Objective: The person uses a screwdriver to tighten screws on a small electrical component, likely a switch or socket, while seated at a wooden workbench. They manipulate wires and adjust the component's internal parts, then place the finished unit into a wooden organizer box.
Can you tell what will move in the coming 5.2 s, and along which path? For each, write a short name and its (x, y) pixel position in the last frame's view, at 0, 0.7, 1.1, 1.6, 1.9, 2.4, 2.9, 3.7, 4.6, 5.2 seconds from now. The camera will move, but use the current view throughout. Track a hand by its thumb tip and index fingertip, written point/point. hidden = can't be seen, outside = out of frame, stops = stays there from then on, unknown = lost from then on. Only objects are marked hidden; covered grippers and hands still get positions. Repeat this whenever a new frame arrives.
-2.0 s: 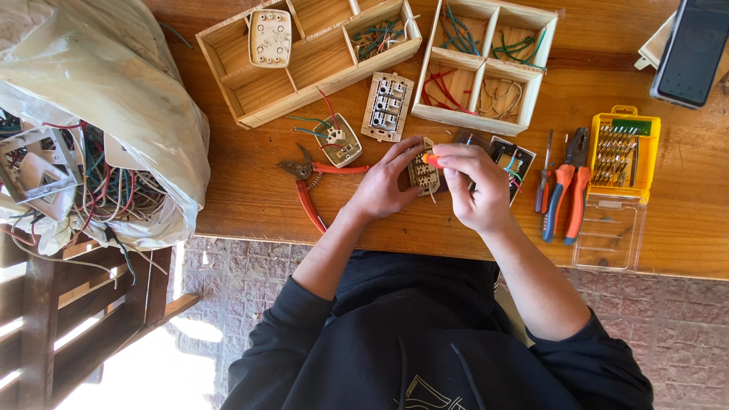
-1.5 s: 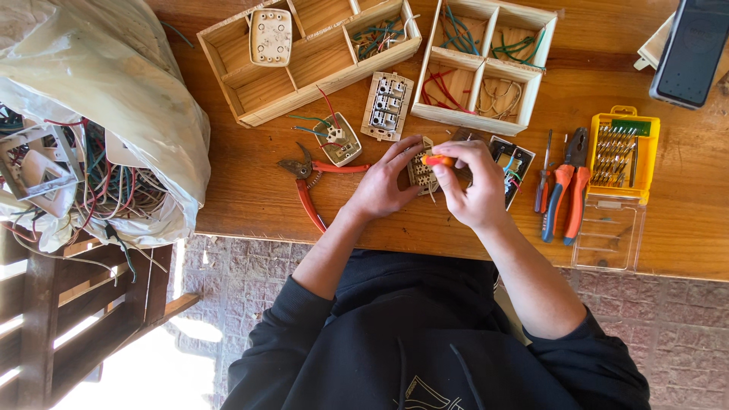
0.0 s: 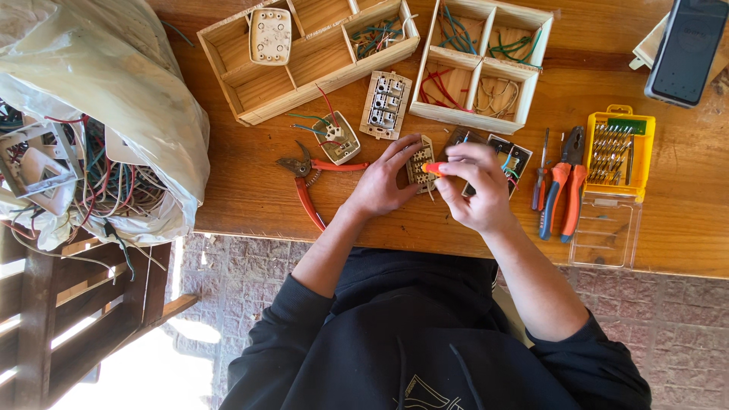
right hand: (442, 174)/(443, 166) (435, 175)/(438, 170) (435, 173)/(441, 161) (440, 169)/(440, 163) (442, 168)/(445, 160) (452, 165)/(443, 157) (444, 165)/(443, 159) (439, 171)/(442, 158) (445, 179)/(448, 172) (442, 191)/(434, 192)

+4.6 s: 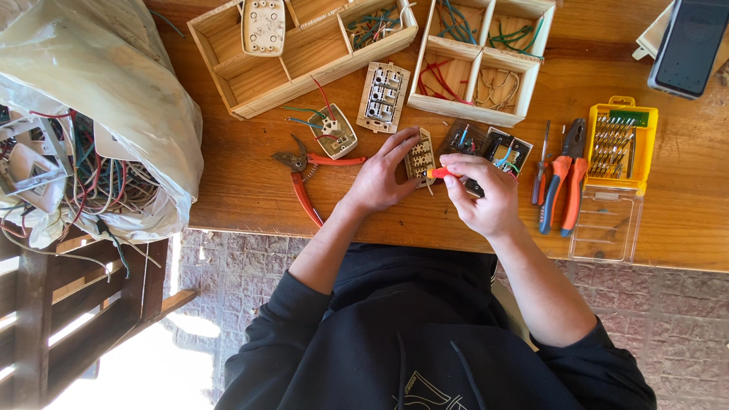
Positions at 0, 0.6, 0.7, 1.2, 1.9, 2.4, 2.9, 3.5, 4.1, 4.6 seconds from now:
red and yellow screwdriver: (436, 173) (428, 176) (429, 177) (429, 175) (433, 172) (431, 175) (443, 183) (429, 173) (473, 192) (459, 193)
left hand: (418, 183)/(422, 137) (417, 182)/(422, 137) (418, 182)/(422, 137) (417, 182)/(421, 137) (418, 182)/(422, 137) (417, 183)/(421, 138) (416, 180)/(419, 135) (417, 181)/(420, 135) (427, 182)/(420, 134) (445, 56)/(443, 49)
right hand: (444, 173)/(447, 166) (440, 185)/(433, 187) (444, 184)/(432, 189) (438, 185)/(435, 177) (450, 172)/(440, 168) (440, 177)/(440, 169) (446, 174)/(451, 168) (429, 179)/(433, 163) (491, 212)/(499, 211) (474, 210)/(477, 208)

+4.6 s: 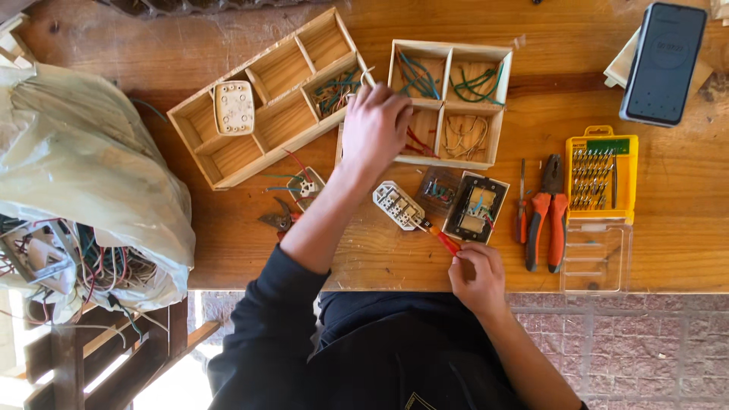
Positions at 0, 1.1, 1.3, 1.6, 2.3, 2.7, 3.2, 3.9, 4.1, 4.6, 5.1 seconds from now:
short blue wire: hidden (414, 187) (419, 218) (417, 233) (420, 268) (414, 275) (417, 271) (426, 258) (439, 252) stops
left hand: (410, 111)/(407, 105) (401, 175)/(398, 172) (411, 212)/(407, 208) (414, 228)/(410, 222) (405, 270)/(405, 260) (402, 275)/(403, 273) (400, 275)/(399, 274) (392, 259)/(393, 256) (393, 260)/(394, 257) (388, 255)/(389, 251) (387, 257)/(389, 253)
right hand: (457, 254)/(459, 252) (457, 257)/(461, 246) (426, 231)/(431, 216) (419, 239)/(417, 234) (429, 264)/(429, 262) (422, 282)/(421, 274) (425, 272)/(428, 267) (430, 263)/(429, 255) (444, 249)/(450, 246) (433, 252)/(435, 241) (437, 251)/(440, 247)

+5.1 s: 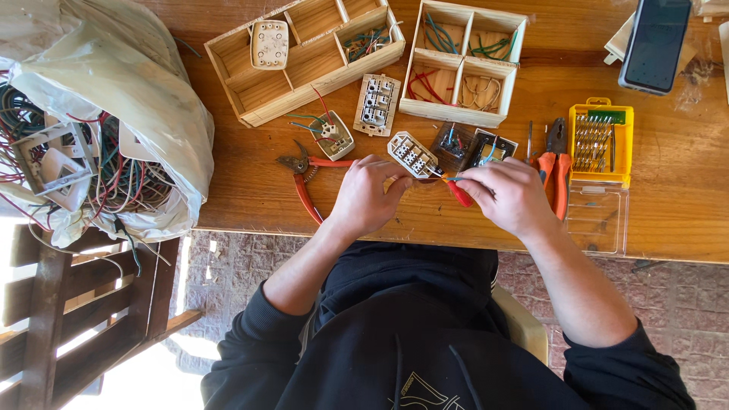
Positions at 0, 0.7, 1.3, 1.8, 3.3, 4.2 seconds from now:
beige socket module with white wire: (412, 156) (412, 156) (412, 156) (412, 156) (419, 168) (420, 169)
short blue wire: (458, 179) (463, 176) (454, 182) (455, 183) (461, 191) (464, 196)
left hand: (408, 182)/(410, 181) (405, 181)/(406, 183) (403, 182)/(406, 182) (402, 182)/(408, 181) (414, 180)/(417, 165) (416, 180)/(419, 166)
right hand: (456, 178)/(459, 174) (454, 182)/(460, 170) (458, 177)/(460, 179) (458, 180)/(462, 188) (462, 193)/(460, 192) (458, 196)/(460, 193)

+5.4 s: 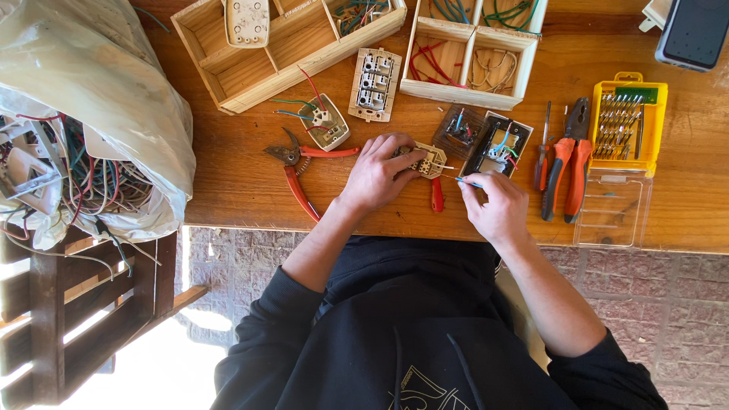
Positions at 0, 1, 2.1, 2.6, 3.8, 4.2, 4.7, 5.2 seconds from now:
short blue wire: (468, 182) (463, 178) (456, 183) (459, 182) (473, 178) (479, 178) stops
left hand: (419, 172)/(423, 155) (430, 172)/(424, 171) (446, 185)/(442, 176) (444, 183)/(440, 178) (431, 176)/(427, 176) stops
right hand: (462, 180)/(463, 180) (469, 177)/(471, 175) (468, 180)/(474, 182) (473, 179)/(476, 179) (481, 176)/(483, 175) (487, 178)/(491, 175) (493, 177)/(493, 179) (499, 178)/(493, 189)

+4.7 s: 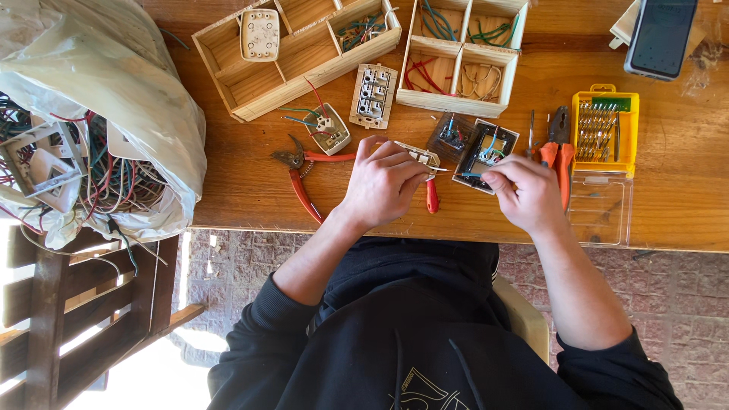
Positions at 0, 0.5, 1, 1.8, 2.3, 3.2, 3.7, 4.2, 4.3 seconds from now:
short blue wire: (473, 175) (475, 175) (477, 180) (478, 183) (473, 179) (461, 179) (458, 184) stops
left hand: (428, 175)/(425, 173) (425, 173)/(422, 171) (419, 173)/(418, 171) (417, 176)/(417, 173) (416, 176)/(419, 173) (412, 174)/(414, 170) (412, 178)/(412, 154) stops
right hand: (483, 174)/(484, 176) (489, 174)/(484, 186) (497, 169)/(495, 168) (473, 183)/(476, 173) (467, 177)/(471, 176) (461, 181)/(462, 180) (460, 189)/(460, 187) stops

